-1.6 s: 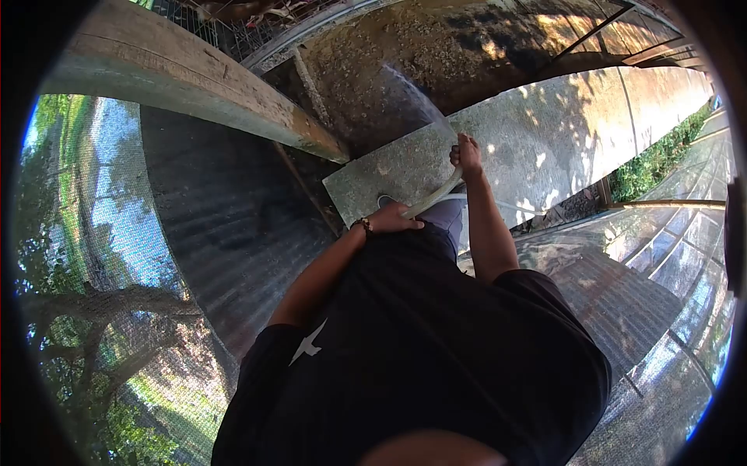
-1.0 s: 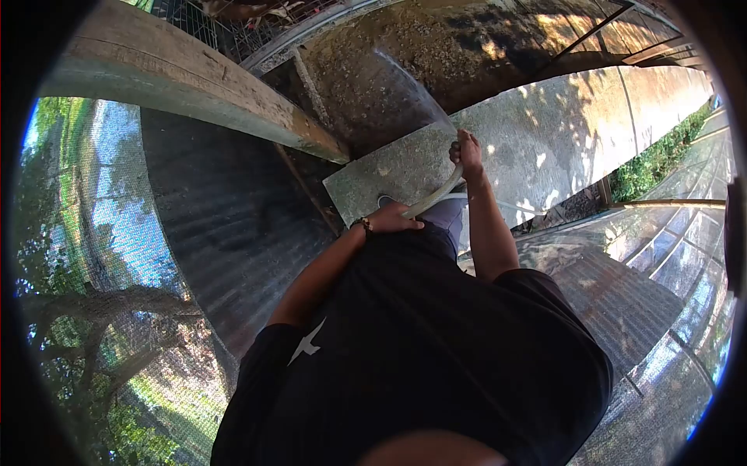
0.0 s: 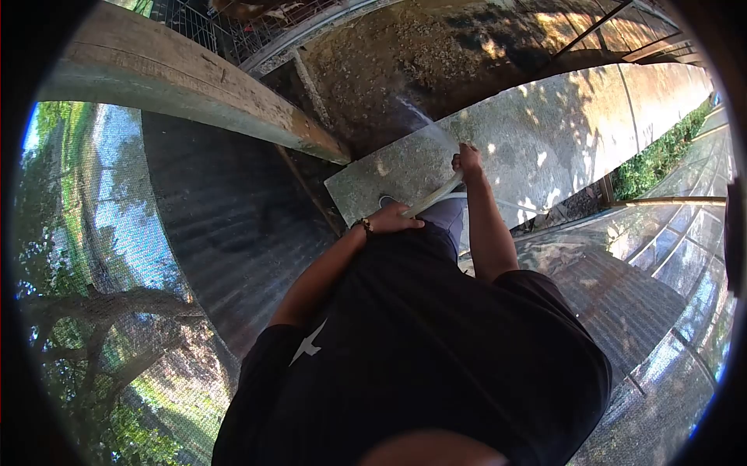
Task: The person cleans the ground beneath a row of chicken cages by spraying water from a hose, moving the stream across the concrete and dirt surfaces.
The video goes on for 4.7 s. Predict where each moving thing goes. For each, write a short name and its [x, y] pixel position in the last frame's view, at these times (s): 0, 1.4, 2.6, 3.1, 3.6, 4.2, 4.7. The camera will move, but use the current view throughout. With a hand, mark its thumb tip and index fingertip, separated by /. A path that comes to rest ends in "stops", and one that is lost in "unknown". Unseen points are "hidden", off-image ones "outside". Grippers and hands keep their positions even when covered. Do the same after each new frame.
right hand: [461, 142]/[459, 147] [461, 132]/[461, 139] [462, 131]/[459, 131] [465, 138]/[464, 143] [467, 136]/[464, 142] stops

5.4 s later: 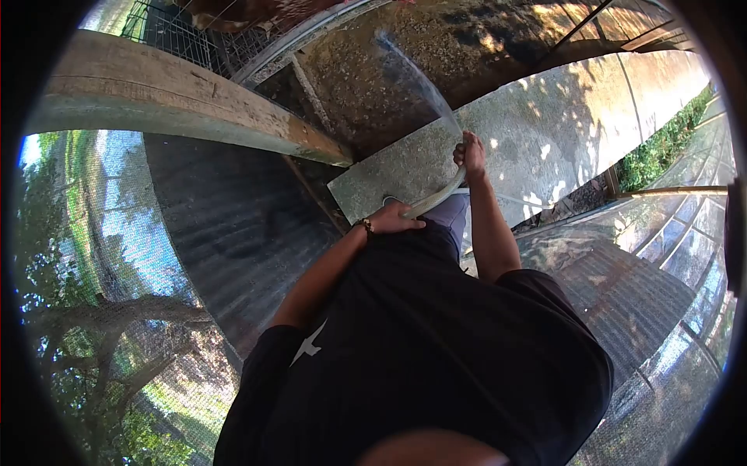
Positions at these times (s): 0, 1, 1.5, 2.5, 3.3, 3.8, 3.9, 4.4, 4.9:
right hand: [469, 133]/[463, 133] [466, 135]/[463, 137] [467, 135]/[466, 137] [469, 138]/[467, 137] [465, 144]/[465, 148] stops

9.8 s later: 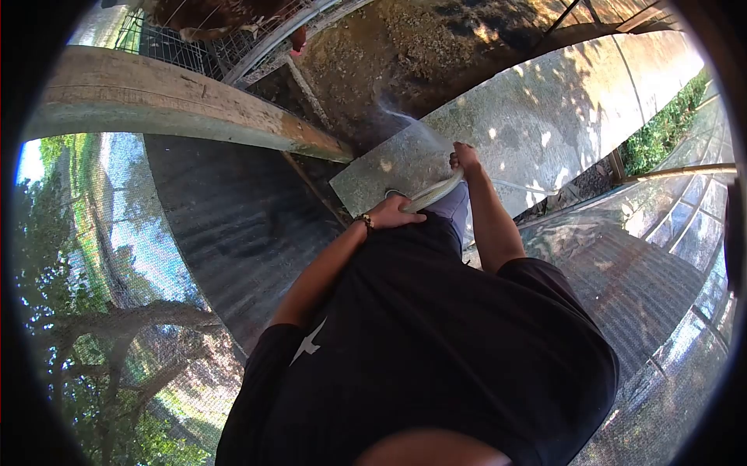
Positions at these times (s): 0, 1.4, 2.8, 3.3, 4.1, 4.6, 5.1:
pale yellow water hose: [440, 191] [441, 193] [448, 189] [461, 181] [518, 140] [511, 125] [511, 137]
left hand: [422, 217]/[410, 211] [422, 218]/[409, 213] [425, 212]/[412, 209] [444, 207]/[425, 193] [529, 177]/[514, 184] [534, 156]/[524, 175] [529, 163]/[515, 177]
right hand: [454, 142]/[453, 144] [455, 140]/[455, 144] [464, 136]/[462, 138] [475, 127]/[472, 131] [490, 89]/[488, 89] [471, 92]/[465, 89] [472, 102]/[467, 94]

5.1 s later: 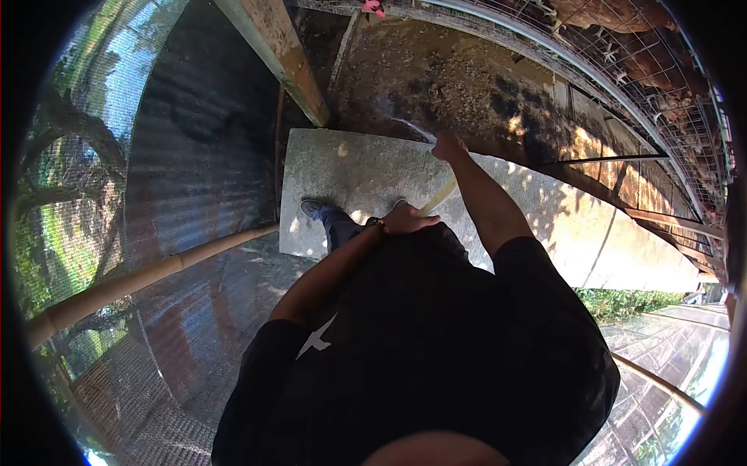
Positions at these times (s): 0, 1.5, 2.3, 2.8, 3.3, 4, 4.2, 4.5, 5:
right hand: [437, 148]/[439, 140] [417, 144]/[422, 139] [415, 142]/[420, 138] [413, 141]/[417, 138] [412, 136]/[419, 134] [417, 123]/[422, 123] [414, 129]/[419, 129] [413, 140]/[418, 140] [418, 128]/[425, 131]

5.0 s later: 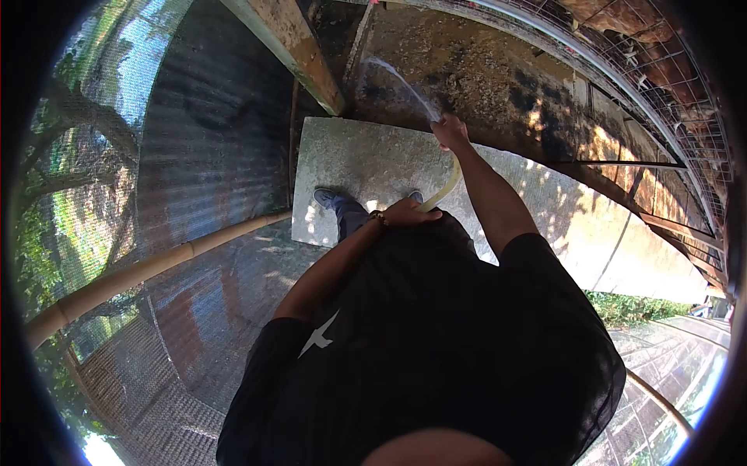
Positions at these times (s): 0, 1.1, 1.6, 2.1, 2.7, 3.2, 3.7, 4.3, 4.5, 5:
pale yellow water hose: [449, 184] [448, 180] [447, 181] [447, 180] [449, 180] [449, 180] [449, 182] [450, 186] [447, 187] [382, 155]
left hand: [439, 217]/[419, 222] [438, 214]/[418, 222] [435, 215]/[415, 223] [437, 215]/[417, 221] [436, 215]/[417, 221] [437, 216]/[418, 221] [435, 218]/[417, 223] [435, 221]/[415, 226] [431, 220]/[412, 222] [354, 174]/[349, 179]
right hand: [433, 124]/[440, 127] [434, 115]/[443, 118] [430, 118]/[438, 121] [432, 118]/[438, 120] [436, 116]/[444, 119] [437, 117]/[445, 119] [437, 118]/[445, 121] [442, 122]/[448, 126] [443, 122]/[447, 126] [391, 98]/[396, 103]

